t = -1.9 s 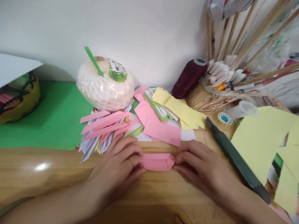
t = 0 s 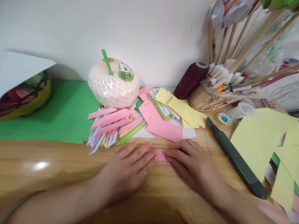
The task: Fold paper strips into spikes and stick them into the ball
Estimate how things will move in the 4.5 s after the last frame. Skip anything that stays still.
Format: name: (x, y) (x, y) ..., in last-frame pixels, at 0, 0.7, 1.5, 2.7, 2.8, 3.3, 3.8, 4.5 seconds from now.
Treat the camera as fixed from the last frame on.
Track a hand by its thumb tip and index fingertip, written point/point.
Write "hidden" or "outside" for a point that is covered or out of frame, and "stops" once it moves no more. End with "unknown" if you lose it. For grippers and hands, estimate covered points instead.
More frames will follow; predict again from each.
pink paper strip: (159, 155) (160, 154) (157, 153) (152, 154) (154, 154) (154, 160) (150, 164) (150, 166)
left hand: (148, 167)/(158, 159) (145, 169)/(155, 158) (140, 168)/(148, 159) (145, 152)/(143, 154) (143, 151)/(141, 153) (147, 157)/(144, 158) (155, 167)/(150, 174) (156, 172)/(156, 181)
right hand: (170, 155)/(163, 154) (178, 168)/(160, 159) (179, 164)/(165, 159) (165, 154)/(162, 157) (166, 153)/(163, 157) (164, 158)/(166, 163) (163, 167)/(160, 171) (164, 172)/(158, 177)

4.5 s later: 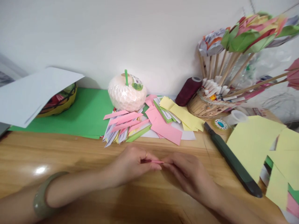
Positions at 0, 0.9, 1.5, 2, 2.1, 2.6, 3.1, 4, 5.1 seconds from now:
pink paper strip: (155, 162) (161, 155) (126, 115) (128, 118) stops
pink paper strip: (166, 131) (166, 131) (168, 132) (167, 133) (158, 151) (160, 161) (161, 154) stops
left hand: (160, 164)/(159, 173) (146, 151)/(150, 161) (120, 114)/(116, 117) (151, 159)/(156, 156) (154, 164)/(161, 157) (155, 168)/(152, 161) (150, 156)/(152, 162) (145, 151)/(147, 154) (146, 149)/(145, 156)
right hand: (166, 163)/(162, 168) (177, 157)/(172, 161) (184, 141)/(180, 139) (184, 149)/(177, 145) (183, 159)/(173, 155) (178, 164)/(173, 169) (176, 154)/(177, 160) (176, 152)/(176, 155) (177, 151)/(179, 156)

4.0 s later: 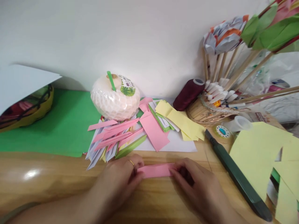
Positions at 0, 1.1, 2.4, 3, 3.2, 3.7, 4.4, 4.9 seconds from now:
pink paper strip: (156, 170) (158, 171) (157, 169) (157, 169) (157, 170) (156, 172) (158, 180) (160, 178)
left hand: (137, 169)/(141, 172) (140, 166)/(138, 174) (139, 177)/(153, 170) (140, 184)/(150, 174) (139, 188)/(144, 176) (130, 184)/(137, 176) (133, 169)/(138, 165) (137, 188)/(154, 180)
right hand: (174, 168)/(174, 172) (176, 166)/(178, 173) (176, 193)/(160, 172) (177, 192)/(160, 173) (183, 194)/(166, 173) (201, 200)/(172, 179) (172, 183)/(167, 167) (168, 190)/(170, 195)

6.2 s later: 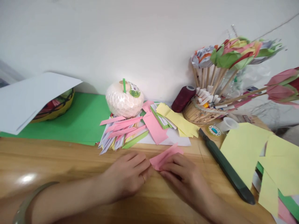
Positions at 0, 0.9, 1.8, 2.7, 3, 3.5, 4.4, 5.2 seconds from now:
pink paper strip: (166, 159) (165, 159) (161, 167) (169, 181) stops
left hand: (150, 171)/(152, 169) (148, 176)/(156, 167) (145, 169)/(148, 162) (150, 172)/(156, 167) (149, 172)/(157, 166) (148, 173)/(156, 167) (149, 173)/(156, 167) (143, 174)/(156, 181)
right hand: (163, 169)/(160, 172) (164, 163)/(163, 170) (163, 182)/(153, 173) (164, 159)/(161, 159) (164, 159)/(161, 162) (167, 168)/(159, 164) (167, 170)/(160, 165) (179, 181)/(178, 193)

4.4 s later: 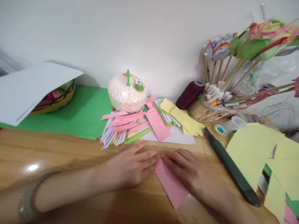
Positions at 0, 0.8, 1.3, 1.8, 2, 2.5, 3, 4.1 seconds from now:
pink paper strip: (171, 182) (172, 182) (167, 152) (166, 152) (166, 151) (165, 150) (166, 151) (166, 175)
left hand: (151, 170)/(158, 165) (145, 171)/(159, 179) (151, 168)/(161, 163) (151, 168)/(155, 162) (152, 167)/(157, 162) (151, 168)/(158, 163) (153, 167)/(158, 162) (149, 166)/(158, 162)
right hand: (171, 169)/(163, 163) (183, 180)/(181, 193) (172, 163)/(166, 162) (166, 165)/(164, 166) (166, 160)/(163, 165) (166, 159)/(167, 166) (169, 162)/(164, 164) (169, 158)/(162, 155)

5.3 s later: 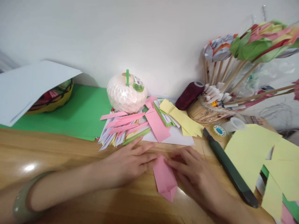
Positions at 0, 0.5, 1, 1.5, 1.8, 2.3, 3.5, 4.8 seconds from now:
pink paper strip: (165, 178) (161, 161) stops
left hand: (144, 167)/(157, 163) (149, 167)/(149, 166) (150, 159)/(148, 165) (150, 159)/(150, 167) (151, 158)/(150, 166) (152, 158)/(152, 164) (151, 157)/(150, 162) (146, 175)/(154, 170)
right hand: (174, 166)/(165, 162) (178, 169)/(175, 167) (177, 170)/(172, 171) (176, 165)/(176, 172) (176, 166)/(177, 172) (176, 165)/(174, 171) (175, 165)/(175, 171) (175, 163)/(172, 169)

